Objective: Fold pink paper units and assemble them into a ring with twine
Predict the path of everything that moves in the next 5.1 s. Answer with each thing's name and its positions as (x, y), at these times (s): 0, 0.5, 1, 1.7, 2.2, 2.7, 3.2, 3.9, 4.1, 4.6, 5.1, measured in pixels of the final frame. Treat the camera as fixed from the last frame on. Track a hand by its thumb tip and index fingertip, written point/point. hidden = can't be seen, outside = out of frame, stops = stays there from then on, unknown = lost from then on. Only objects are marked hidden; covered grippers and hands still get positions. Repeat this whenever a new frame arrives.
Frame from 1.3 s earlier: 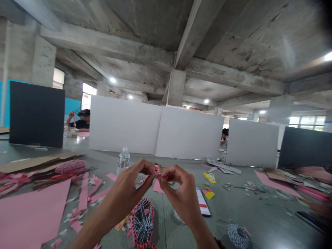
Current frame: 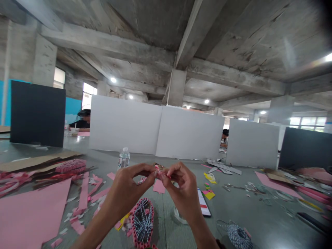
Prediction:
left hand: (156, 173)/(160, 175) (152, 168)/(153, 172) (146, 168)/(146, 175) (152, 174)/(153, 174) (154, 176)/(154, 179) (124, 170)/(122, 179) (156, 183)/(159, 178) (154, 177)/(156, 176) (156, 185)/(163, 185) (156, 179)/(158, 175) (152, 176)/(155, 173)
right hand: (161, 174)/(168, 178) (161, 176)/(168, 178) (158, 175)/(163, 177) (158, 176)/(162, 177) (157, 177)/(160, 177) (160, 174)/(163, 174) (158, 179)/(166, 177) (156, 176)/(158, 176) (159, 173)/(162, 174) (156, 173)/(160, 177) (163, 172)/(161, 164)

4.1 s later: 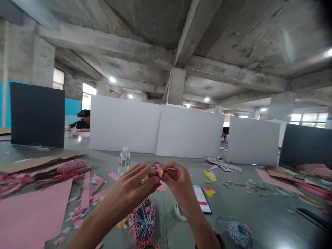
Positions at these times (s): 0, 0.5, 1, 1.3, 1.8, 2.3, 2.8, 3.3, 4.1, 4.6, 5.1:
small pink paper piece: (160, 174) (157, 174) (160, 172) (160, 175) (161, 171) (155, 179) (158, 177) (153, 185) (151, 189) (152, 187) (158, 193)
left hand: (155, 184)/(162, 184) (155, 178)/(157, 174) (151, 175)/(154, 172) (149, 175)/(154, 174) (147, 173)/(152, 172) (150, 179)/(154, 174) (151, 181)/(157, 182) (152, 190)/(154, 187) (149, 191)/(151, 191) (151, 189)/(154, 188) (154, 196)/(161, 196)
right hand: (158, 172)/(161, 173) (155, 172)/(159, 176) (161, 171)/(160, 163) (162, 173)/(158, 169) (165, 169)/(160, 167) (157, 183)/(151, 167) (159, 176)/(153, 173) (155, 182)/(155, 182) (151, 189)/(153, 188) (155, 190)/(155, 189) (156, 192)/(157, 199)

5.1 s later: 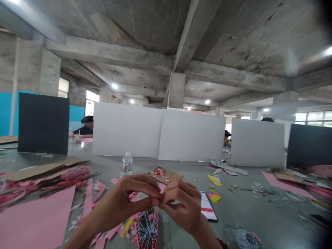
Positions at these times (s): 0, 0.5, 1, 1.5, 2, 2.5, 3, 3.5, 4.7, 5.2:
small pink paper piece: (161, 199) (159, 180) (156, 182) (157, 195) (158, 197) (157, 183) (159, 177) (160, 174) (157, 181) (156, 182)
left hand: (158, 203)/(164, 202) (153, 187)/(156, 171) (155, 187)/(163, 175) (163, 195)/(164, 181) (160, 202)/(160, 185) (154, 186)/(160, 181) (151, 188)/(163, 184) (150, 187)/(164, 180) (153, 184)/(155, 167) (153, 184)/(158, 171)
right hand: (159, 198)/(160, 206) (159, 195)/(163, 169) (157, 187)/(155, 187) (166, 190)/(161, 171) (159, 194)/(156, 179) (161, 184)/(161, 177) (162, 180)/(165, 179) (163, 181)/(165, 180) (161, 183)/(162, 182) (159, 183)/(162, 184)

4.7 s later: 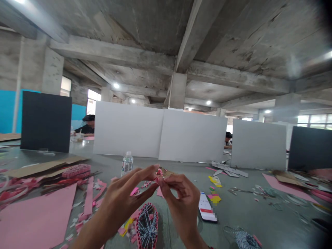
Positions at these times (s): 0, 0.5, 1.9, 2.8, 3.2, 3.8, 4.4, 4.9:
small pink paper piece: (159, 181) (157, 182) hidden (161, 189) (159, 203) (159, 195) (181, 181) (177, 190)
left hand: (154, 184)/(157, 167) (154, 184)/(159, 171) (142, 195)/(163, 173) (155, 193)/(160, 178) (155, 203)/(157, 202) (157, 198)/(158, 196) outside outside/(159, 243)
right hand: (163, 183)/(163, 182) (161, 183)/(163, 184) (156, 192)/(154, 184) (163, 191)/(170, 186) unknown

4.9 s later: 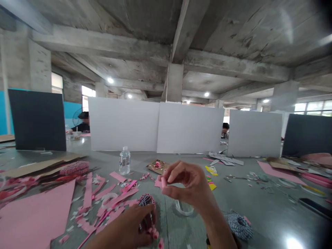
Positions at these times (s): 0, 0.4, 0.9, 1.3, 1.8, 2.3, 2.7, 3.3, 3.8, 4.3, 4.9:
small pink paper piece: (164, 182) (173, 166) (161, 179) (159, 182) (159, 180) (158, 176) (157, 176) (157, 173) (157, 172) (158, 175) (156, 171)
pink paper ring with green lining: (155, 238) (144, 214) (149, 214) (147, 214) (144, 212) (139, 206) (139, 202) (146, 192) (145, 191) (148, 184) (145, 194)
left hand: (147, 240)/(153, 231) (153, 191)/(153, 187) (157, 195)/(155, 186) (157, 188)/(154, 181) (159, 183)/(153, 179) (158, 175)/(153, 174) (158, 175)/(153, 174) (156, 170)/(156, 161) (154, 170)/(155, 161) (153, 181)/(155, 167) (151, 174)/(153, 165)
right hand: (162, 194)/(171, 183) (178, 166)/(176, 164) (162, 186)/(167, 180) (163, 191)/(165, 183) (160, 184)/(164, 180) (158, 181)/(161, 179) (157, 180)/(160, 179) (155, 183)/(156, 172) (155, 182)/(155, 168) (155, 185)/(158, 162) (152, 187)/(156, 165)

